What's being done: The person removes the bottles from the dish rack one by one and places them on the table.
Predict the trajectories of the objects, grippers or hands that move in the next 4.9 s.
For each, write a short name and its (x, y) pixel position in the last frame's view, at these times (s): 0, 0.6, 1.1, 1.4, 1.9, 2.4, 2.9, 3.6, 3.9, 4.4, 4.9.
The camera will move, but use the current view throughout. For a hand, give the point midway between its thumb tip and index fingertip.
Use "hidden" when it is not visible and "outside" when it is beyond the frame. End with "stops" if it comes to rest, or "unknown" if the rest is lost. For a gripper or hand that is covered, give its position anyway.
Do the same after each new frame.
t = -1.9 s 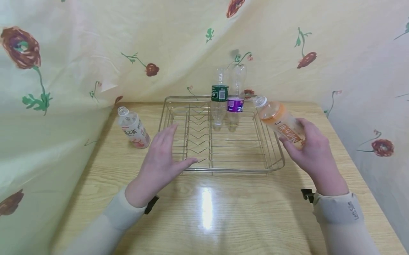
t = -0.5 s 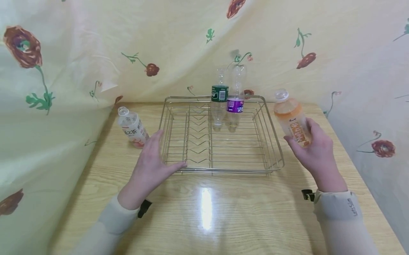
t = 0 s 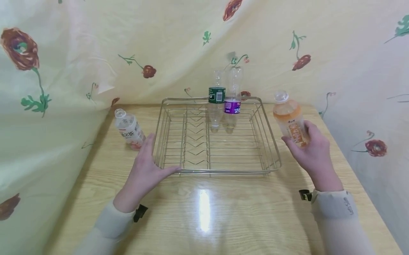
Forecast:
orange-labeled plastic bottle: (291, 123) (292, 122) (294, 122) (295, 122) (296, 122) (297, 122) (298, 126) (299, 131) stops

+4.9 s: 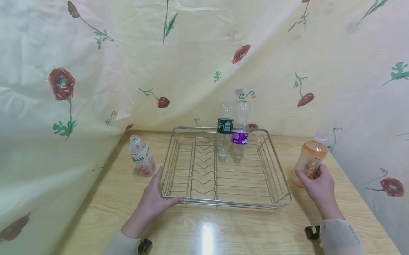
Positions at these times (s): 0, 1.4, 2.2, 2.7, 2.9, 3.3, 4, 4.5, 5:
right hand: (310, 167) (309, 172) (307, 172) (306, 171) (306, 170) (308, 167) (311, 163) (317, 161) (323, 159)

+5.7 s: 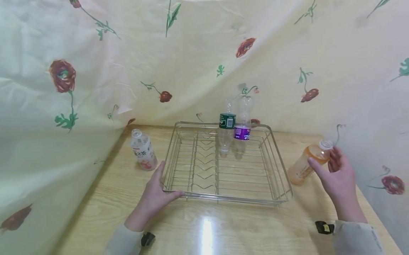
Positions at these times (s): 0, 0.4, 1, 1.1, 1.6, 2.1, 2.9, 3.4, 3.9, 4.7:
orange-labeled plastic bottle: (309, 163) (301, 162) stops
right hand: (330, 153) (332, 151) (335, 149) (335, 148) (335, 146) (332, 145) (322, 143) (313, 143) (309, 141) (301, 140)

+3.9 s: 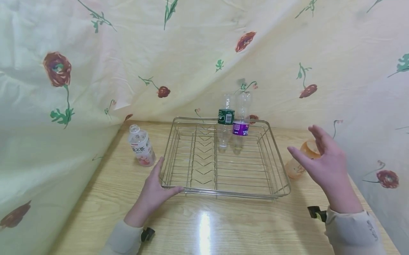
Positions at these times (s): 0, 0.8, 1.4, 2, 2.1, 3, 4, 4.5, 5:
right hand: (308, 137) (301, 136) (296, 132) (293, 129) (292, 128) (284, 124) (273, 122) (268, 121) (265, 121)

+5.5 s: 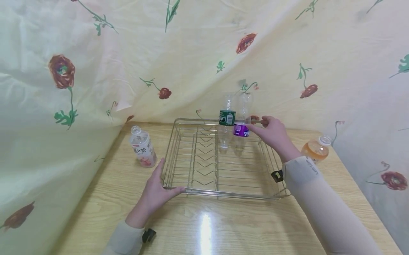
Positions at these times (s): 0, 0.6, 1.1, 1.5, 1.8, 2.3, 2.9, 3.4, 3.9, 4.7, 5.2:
right hand: (262, 121) (258, 121) (257, 122) (254, 123) (251, 122) (250, 122) (249, 123) (247, 124) (249, 124) stops

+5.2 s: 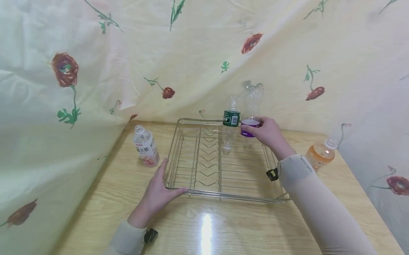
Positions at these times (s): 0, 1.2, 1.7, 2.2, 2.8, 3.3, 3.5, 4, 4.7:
clear bottle with purple label: (251, 120) (252, 121) (251, 123) (250, 126) (249, 128) (246, 132) (245, 133) (244, 136) (241, 141)
right hand: (254, 124) (256, 126) (256, 128) (256, 132) (256, 135) (253, 140) (252, 142) (251, 145) (250, 149)

